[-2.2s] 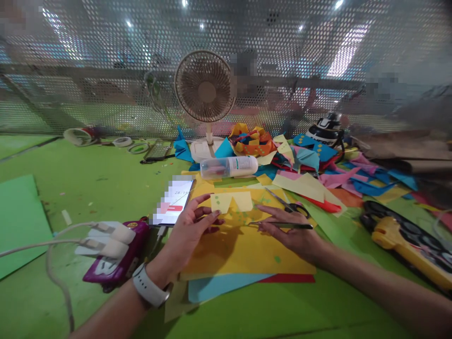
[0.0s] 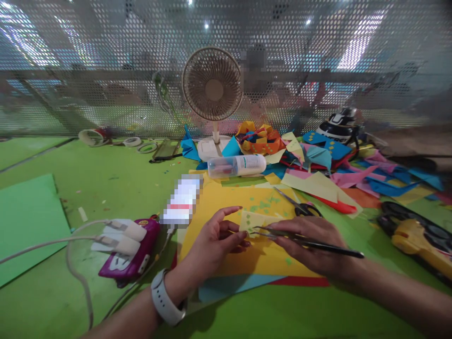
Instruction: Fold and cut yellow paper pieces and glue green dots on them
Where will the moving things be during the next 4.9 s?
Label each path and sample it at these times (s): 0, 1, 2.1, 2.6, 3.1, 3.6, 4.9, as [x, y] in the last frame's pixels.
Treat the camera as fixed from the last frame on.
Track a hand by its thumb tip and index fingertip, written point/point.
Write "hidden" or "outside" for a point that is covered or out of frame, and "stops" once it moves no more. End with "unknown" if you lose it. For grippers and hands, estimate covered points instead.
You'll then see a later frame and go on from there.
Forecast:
pale yellow notched paper cutout: [258, 221] [260, 221] [259, 221] [258, 219] [268, 231] [267, 232] [259, 222]
curved metal tweezers: [308, 242] [308, 233] [309, 235] [311, 231] [308, 235] [303, 239] [302, 227]
left hand: [248, 232]/[241, 211] [248, 232]/[241, 210] [248, 232]/[241, 210] [247, 230]/[241, 208] [253, 241]/[249, 213] [252, 240]/[246, 211] [245, 227]/[238, 204]
right hand: [278, 239]/[271, 230] [282, 234]/[276, 230] [282, 237]/[277, 232] [285, 233]/[283, 228] [273, 226]/[269, 217] [270, 228]/[269, 221] [276, 224]/[273, 209]

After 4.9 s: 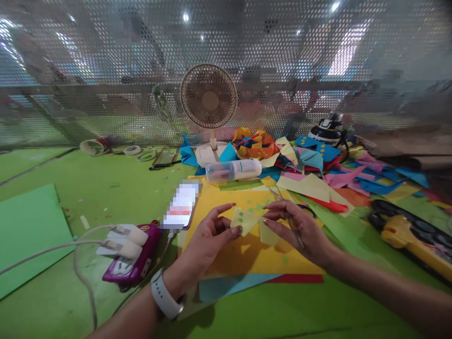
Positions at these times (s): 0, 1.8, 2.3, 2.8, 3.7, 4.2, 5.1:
pale yellow notched paper cutout: [255, 222] [221, 208] [218, 210] [218, 210] [220, 215] stops
curved metal tweezers: [292, 224] [297, 247] stops
yellow hot glue gun: [411, 241] hidden hidden hidden [277, 238] stops
left hand: [242, 228]/[235, 206] [231, 219]/[230, 217] [233, 222]/[228, 220] [233, 220]/[232, 224] [236, 226]/[238, 229] stops

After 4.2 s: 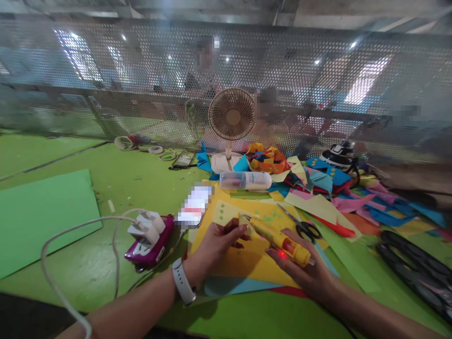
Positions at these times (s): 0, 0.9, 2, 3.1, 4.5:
pale yellow notched paper cutout: [232, 215] [233, 215] [233, 214] [232, 206] [227, 204]
curved metal tweezers: [301, 261] [301, 261] [301, 261] [301, 261] [303, 224]
yellow hot glue gun: [282, 243] [283, 243] [282, 243] [406, 274] [384, 257]
left hand: [247, 228]/[248, 234] [247, 228]/[249, 235] [247, 228]/[249, 237] [245, 220]/[244, 220] [240, 214]/[235, 216]
right hand: [277, 261]/[274, 241] [273, 257]/[273, 247] [273, 256]/[273, 250] [415, 289]/[415, 274] [292, 222]/[291, 227]

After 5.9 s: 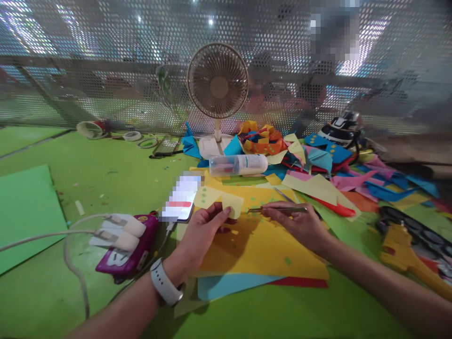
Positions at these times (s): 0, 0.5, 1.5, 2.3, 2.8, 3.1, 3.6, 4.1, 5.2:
pale yellow notched paper cutout: [220, 201] [219, 200] [228, 207] [228, 209] [231, 212] [232, 212] [232, 213] [232, 212] [227, 210]
curved metal tweezers: [279, 209] [280, 209] [290, 208] [291, 210] [289, 208] [288, 206] [288, 208] [289, 208] [285, 208]
small green paper dot: hidden [248, 212] [244, 217] [246, 219] [247, 224] [248, 225] [248, 226] [249, 223] [243, 218]
left hand: [234, 210]/[232, 211] [234, 211]/[231, 212] [241, 219]/[235, 222] [243, 223]/[234, 226] [248, 228]/[243, 236] [247, 229]/[245, 239] [248, 229]/[243, 237] [249, 229]/[240, 236] [244, 223]/[241, 227]
right hand: [269, 213]/[263, 210] [269, 211]/[264, 209] [284, 209]/[276, 207] stops

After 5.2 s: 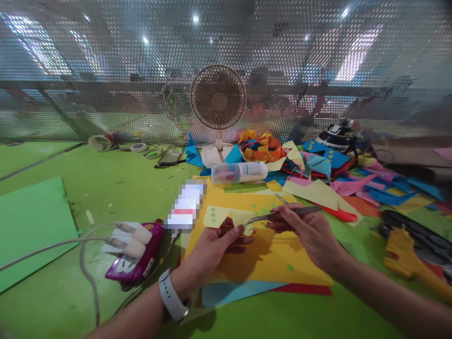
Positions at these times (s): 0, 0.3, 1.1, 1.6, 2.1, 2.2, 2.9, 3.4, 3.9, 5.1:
pale yellow notched paper cutout: [230, 217] [230, 217] [236, 222] stops
left hand: [246, 229]/[243, 233] [248, 231]/[246, 236] [252, 238]/[250, 241] [252, 236]/[252, 244] [253, 237]/[249, 240] [252, 238]/[249, 239] [254, 239]/[251, 241] [255, 239]/[253, 242] [253, 239]/[255, 251] [253, 237]/[254, 248]
right hand: [282, 211]/[274, 212] [282, 210]/[276, 212] [280, 211]/[275, 212] [287, 207]/[282, 205] [286, 208]/[283, 206] [286, 209]/[282, 206] [285, 209]/[282, 208] [286, 211]/[282, 210] [288, 207]/[284, 206] unknown

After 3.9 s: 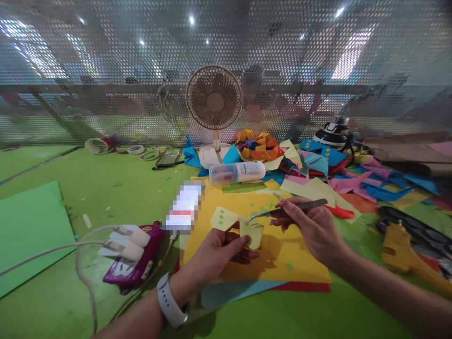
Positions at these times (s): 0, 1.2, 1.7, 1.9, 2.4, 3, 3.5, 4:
pale yellow notched paper cutout: [237, 222] [235, 222] [232, 217] [231, 215] [228, 211] [227, 209] stops
curved metal tweezers: [288, 210] hidden hidden hidden [337, 267] [331, 266] stops
large pink paper sheet: hidden [383, 201] [383, 201] [383, 201] [383, 201] [382, 192] [403, 153] [337, 128]
small green paper dot: [246, 223] [244, 222] [241, 217] [241, 216] [238, 210] [236, 208] stops
left hand: [251, 238]/[253, 251] [251, 237]/[252, 247] [248, 232]/[248, 237] [248, 232]/[247, 238] [243, 228]/[243, 227] [243, 226]/[241, 224] stops

